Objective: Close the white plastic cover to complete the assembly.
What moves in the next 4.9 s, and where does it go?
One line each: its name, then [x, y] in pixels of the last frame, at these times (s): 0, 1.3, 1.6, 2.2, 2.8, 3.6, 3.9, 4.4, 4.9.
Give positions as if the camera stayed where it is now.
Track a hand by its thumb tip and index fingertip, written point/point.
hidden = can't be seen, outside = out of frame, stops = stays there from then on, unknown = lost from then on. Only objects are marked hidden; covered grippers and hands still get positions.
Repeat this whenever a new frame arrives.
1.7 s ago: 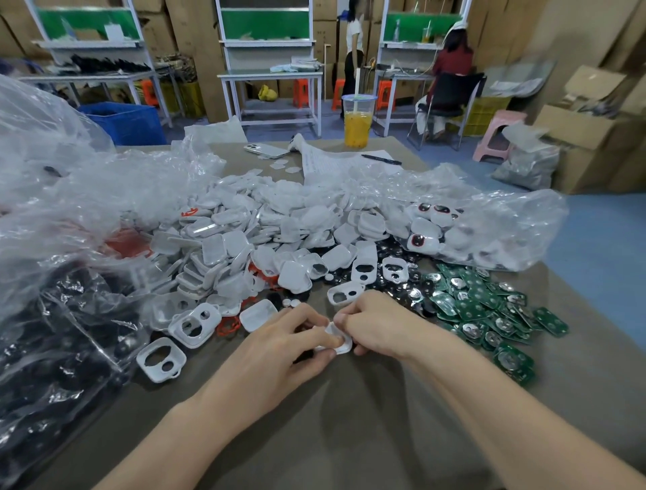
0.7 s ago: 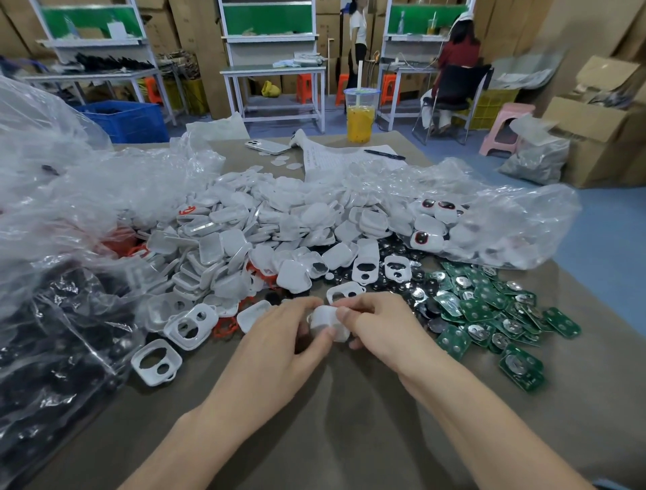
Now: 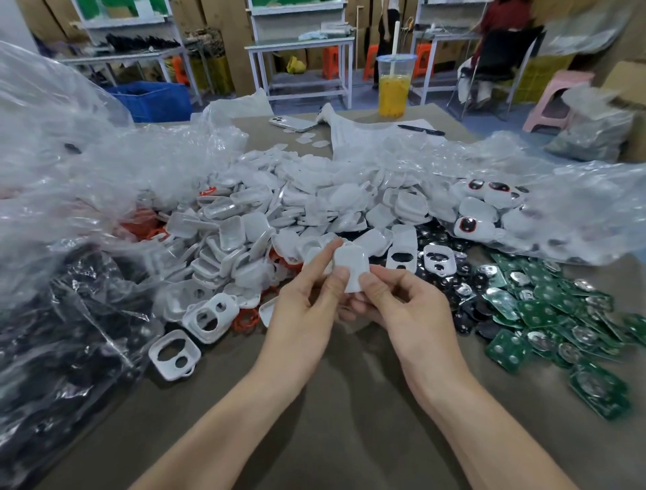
white plastic casing with red-rimmed black window: [350, 267] [350, 278] [352, 276] [357, 291] [361, 309] [360, 318] [358, 314] [356, 317] [360, 310]
left hand: [345, 269]/[345, 237] [344, 279]/[352, 279] [350, 280]/[366, 283] [346, 292]/[352, 288] [349, 302]/[361, 297] [355, 303]/[362, 300] [352, 301]/[350, 309] [350, 304]/[348, 310] [351, 295]/[371, 284]
right hand: [361, 275]/[362, 269] [359, 278]/[360, 275] [362, 279]/[361, 276] [353, 298]/[360, 322] [341, 316]/[342, 342] [362, 302]/[359, 309] [357, 299]/[356, 307] [362, 302]/[354, 308] [366, 302]/[364, 305]

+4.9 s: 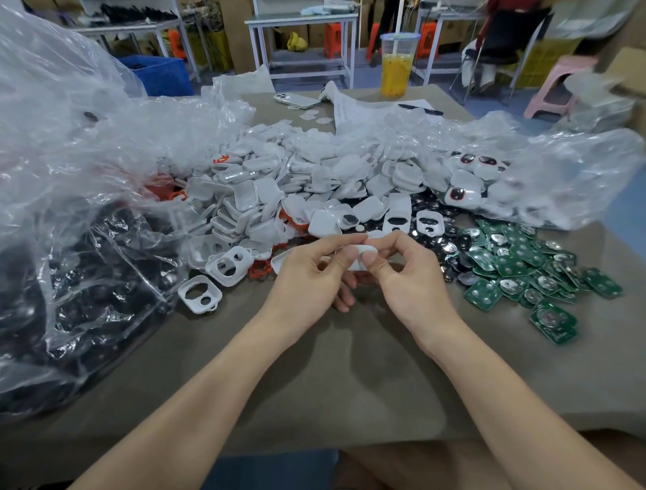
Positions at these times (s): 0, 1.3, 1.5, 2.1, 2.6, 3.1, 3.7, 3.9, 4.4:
white plastic casing with red-rimmed black window: [359, 258] [355, 248] [352, 252] [345, 237] [358, 246] [356, 244] [354, 245] [356, 244] [353, 249]
left hand: [352, 245]/[369, 235] [359, 230]/[362, 242] [356, 231]/[358, 241] [340, 225]/[355, 232] [356, 246]/[363, 236] [349, 238]/[356, 236] [352, 240]/[356, 234] [356, 248]/[362, 228] [354, 239]/[354, 237]
right hand: [364, 252]/[363, 252] [359, 234]/[361, 239] [364, 227]/[357, 243] [353, 232]/[352, 228] [368, 228]/[367, 199] [358, 238]/[349, 226] [360, 237]/[347, 229] [359, 236]/[348, 225] [357, 238]/[352, 232]

